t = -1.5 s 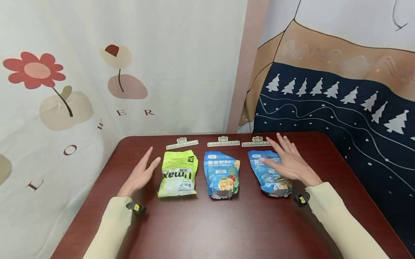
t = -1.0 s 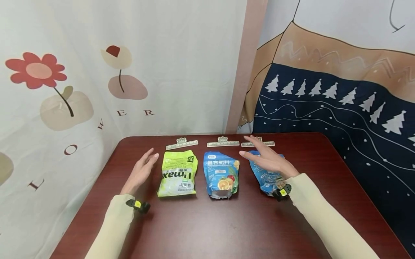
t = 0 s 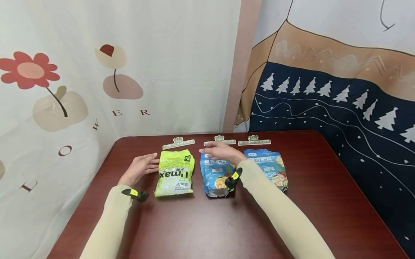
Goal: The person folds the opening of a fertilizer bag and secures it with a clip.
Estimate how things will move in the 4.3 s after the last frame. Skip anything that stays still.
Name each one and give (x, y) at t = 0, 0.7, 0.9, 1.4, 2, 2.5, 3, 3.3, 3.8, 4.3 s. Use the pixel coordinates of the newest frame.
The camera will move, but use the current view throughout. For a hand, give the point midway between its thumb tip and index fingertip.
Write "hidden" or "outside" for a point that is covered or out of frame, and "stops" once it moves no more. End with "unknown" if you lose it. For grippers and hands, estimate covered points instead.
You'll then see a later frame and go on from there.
left hand: (150, 154) (155, 160) (155, 161) (155, 162) (155, 160) (151, 153) (150, 149) (147, 151) (146, 153) (144, 156)
right hand: (197, 148) (186, 154) (187, 153) (186, 161) (184, 160) (184, 155) (185, 152) (184, 153) (184, 155) (183, 157)

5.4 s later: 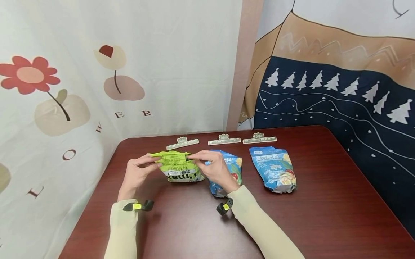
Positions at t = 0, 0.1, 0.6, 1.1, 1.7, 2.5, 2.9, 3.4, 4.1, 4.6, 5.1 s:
left hand: (154, 162) (154, 162) (154, 161) (155, 163) (156, 161) (166, 162) (167, 163) (166, 163) (163, 163) stops
right hand: (184, 160) (184, 159) (184, 159) (185, 160) (185, 160) (170, 163) (168, 163) (169, 163) (172, 163) stops

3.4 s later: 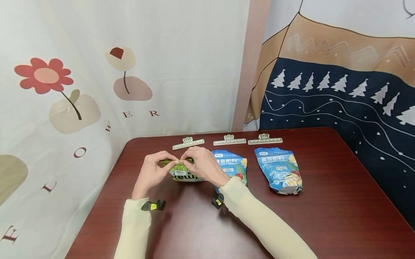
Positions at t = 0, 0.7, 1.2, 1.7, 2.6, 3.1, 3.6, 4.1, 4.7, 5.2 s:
left hand: (172, 162) (170, 162) (168, 162) (167, 162) (165, 161) (163, 163) (161, 163) stops
right hand: (175, 162) (179, 162) (180, 162) (181, 162) (185, 161) (186, 162) (188, 162) (189, 161) (192, 161) (193, 160)

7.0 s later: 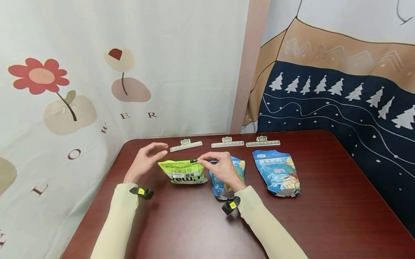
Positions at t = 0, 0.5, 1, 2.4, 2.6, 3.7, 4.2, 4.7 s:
long pale sealing clip: (186, 145) (186, 145) (186, 145) (184, 147) (181, 146) (171, 143) (165, 142) (169, 145)
left hand: (161, 149) (168, 144) (177, 143) (175, 143) (173, 144) (161, 140) (154, 139) (155, 142)

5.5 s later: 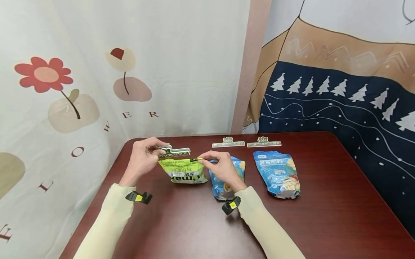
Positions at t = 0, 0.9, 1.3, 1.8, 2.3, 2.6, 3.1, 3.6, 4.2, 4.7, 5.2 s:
long pale sealing clip: (173, 153) (178, 157) (181, 158) (183, 159) (184, 159) (184, 159) (183, 159) (179, 159) stops
left hand: (159, 148) (164, 154) (167, 155) (169, 156) (172, 156) (173, 156) (175, 158) (168, 159) (157, 161) stops

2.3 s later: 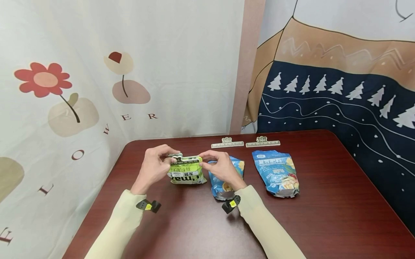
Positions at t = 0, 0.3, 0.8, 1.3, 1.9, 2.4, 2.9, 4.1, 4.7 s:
left hand: (170, 157) (172, 157) (174, 159) (166, 160) (156, 162) (155, 161) (156, 160) (163, 162) (162, 157)

